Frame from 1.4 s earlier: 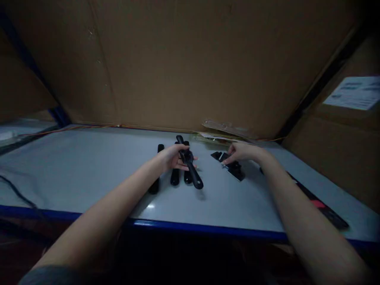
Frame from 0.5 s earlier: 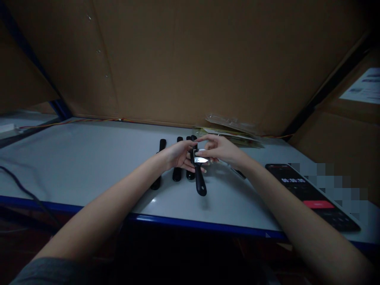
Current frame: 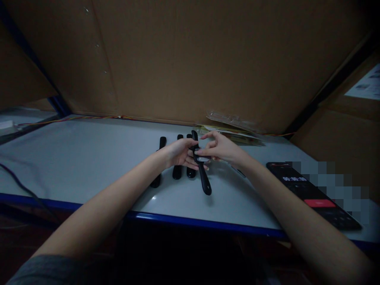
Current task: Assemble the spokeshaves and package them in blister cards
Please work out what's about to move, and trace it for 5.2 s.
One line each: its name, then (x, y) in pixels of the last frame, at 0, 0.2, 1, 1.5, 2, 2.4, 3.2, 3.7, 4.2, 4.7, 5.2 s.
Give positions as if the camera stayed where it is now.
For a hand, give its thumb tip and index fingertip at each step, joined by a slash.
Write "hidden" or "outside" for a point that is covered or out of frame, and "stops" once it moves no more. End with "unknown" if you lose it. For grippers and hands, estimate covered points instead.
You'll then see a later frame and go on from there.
black spokeshave body: (199, 161) (199, 158) (199, 159) (195, 156) (194, 154) (196, 156) (198, 158) stops
steel spokeshave blade: (203, 158) (202, 156) (202, 156) (198, 154) (197, 152) (198, 152) hidden hidden hidden hidden hidden
black cap iron: hidden hidden hidden (236, 158) (237, 161) (232, 148) (200, 154) stops
small silver thumb screw: hidden hidden hidden hidden hidden hidden hidden hidden hidden (211, 141) (204, 146)
left hand: (199, 144)/(206, 154) (199, 142)/(205, 152) (199, 147)/(207, 154) (202, 151)/(199, 149) (199, 148)/(197, 147) (197, 144)/(199, 149) (202, 156)/(201, 150) (200, 156)/(199, 150) (200, 155)/(198, 148) (205, 157)/(200, 152) (200, 158)/(203, 153)
right hand: (195, 153)/(201, 140) (197, 149)/(201, 140) (201, 142)/(199, 136) (238, 163)/(247, 160) (238, 169)/(247, 165) (226, 145)/(237, 148) (203, 138)/(212, 154) (226, 157)/(230, 154) (228, 153)/(230, 157) (208, 140)/(209, 140) (203, 146)/(202, 140)

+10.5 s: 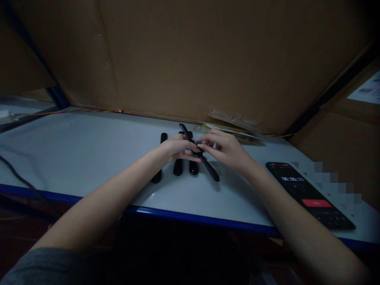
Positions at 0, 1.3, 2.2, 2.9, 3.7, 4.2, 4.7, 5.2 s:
black spokeshave body: (198, 152) (189, 166) (189, 165) (189, 163) (193, 162) stops
black cap iron: (199, 150) (196, 165) (195, 165) (195, 162) (199, 161) (201, 160) (201, 161) (200, 163)
small silver thumb screw: (199, 146) (196, 163) (194, 161) (195, 160) (198, 157) (199, 157) (199, 157) (200, 160)
left hand: (200, 152)/(201, 145) (192, 167)/(201, 166) (194, 164)/(202, 163) (193, 162)/(200, 161) (196, 161)/(205, 152) (201, 164)/(205, 151) stops
right hand: (202, 147)/(198, 145) (203, 162)/(194, 164) (201, 160)/(196, 165) (201, 164)/(195, 164) (202, 157)/(199, 159) (198, 154)/(199, 154) (204, 155)/(199, 158) (205, 160)/(199, 161)

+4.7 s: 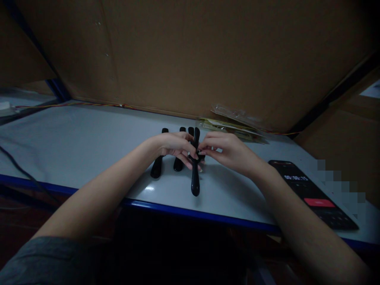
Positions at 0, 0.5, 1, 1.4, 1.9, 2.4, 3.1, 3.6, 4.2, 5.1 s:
left hand: (202, 160)/(206, 149) (199, 160)/(206, 149) (202, 158)/(205, 146) stops
right hand: (204, 151)/(199, 154) (205, 156)/(199, 157) (201, 148)/(200, 153) (201, 150)/(202, 147) (203, 141)/(207, 152) (199, 150)/(207, 160) (202, 149)/(207, 155) (204, 153)/(202, 147) (207, 153)/(200, 145) (203, 151)/(203, 150)

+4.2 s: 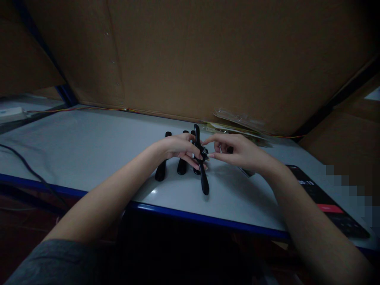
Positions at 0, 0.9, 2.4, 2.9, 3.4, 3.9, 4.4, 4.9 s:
right hand: (211, 157)/(204, 148) (207, 154)/(207, 153) (209, 150)/(212, 152) (207, 154)/(212, 154) (208, 154)/(207, 149) (209, 145)/(212, 155) (207, 152)/(212, 156) (209, 156)/(211, 150)

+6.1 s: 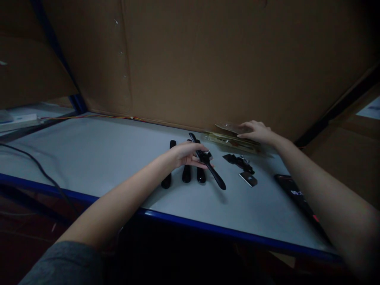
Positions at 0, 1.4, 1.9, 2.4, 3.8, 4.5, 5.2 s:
black spokeshave body: (205, 159) (202, 159) (217, 170) (215, 165) (209, 158) (204, 160) (205, 158)
clear plastic blister shell: hidden (263, 119) (244, 145) (225, 171) (233, 163) (240, 126) (246, 120)
left hand: (209, 151)/(208, 150) (208, 141)/(204, 146) (220, 161)/(222, 154) (220, 165)/(219, 154) (216, 154)/(215, 146) (216, 156)/(204, 144) (211, 139)/(207, 146)

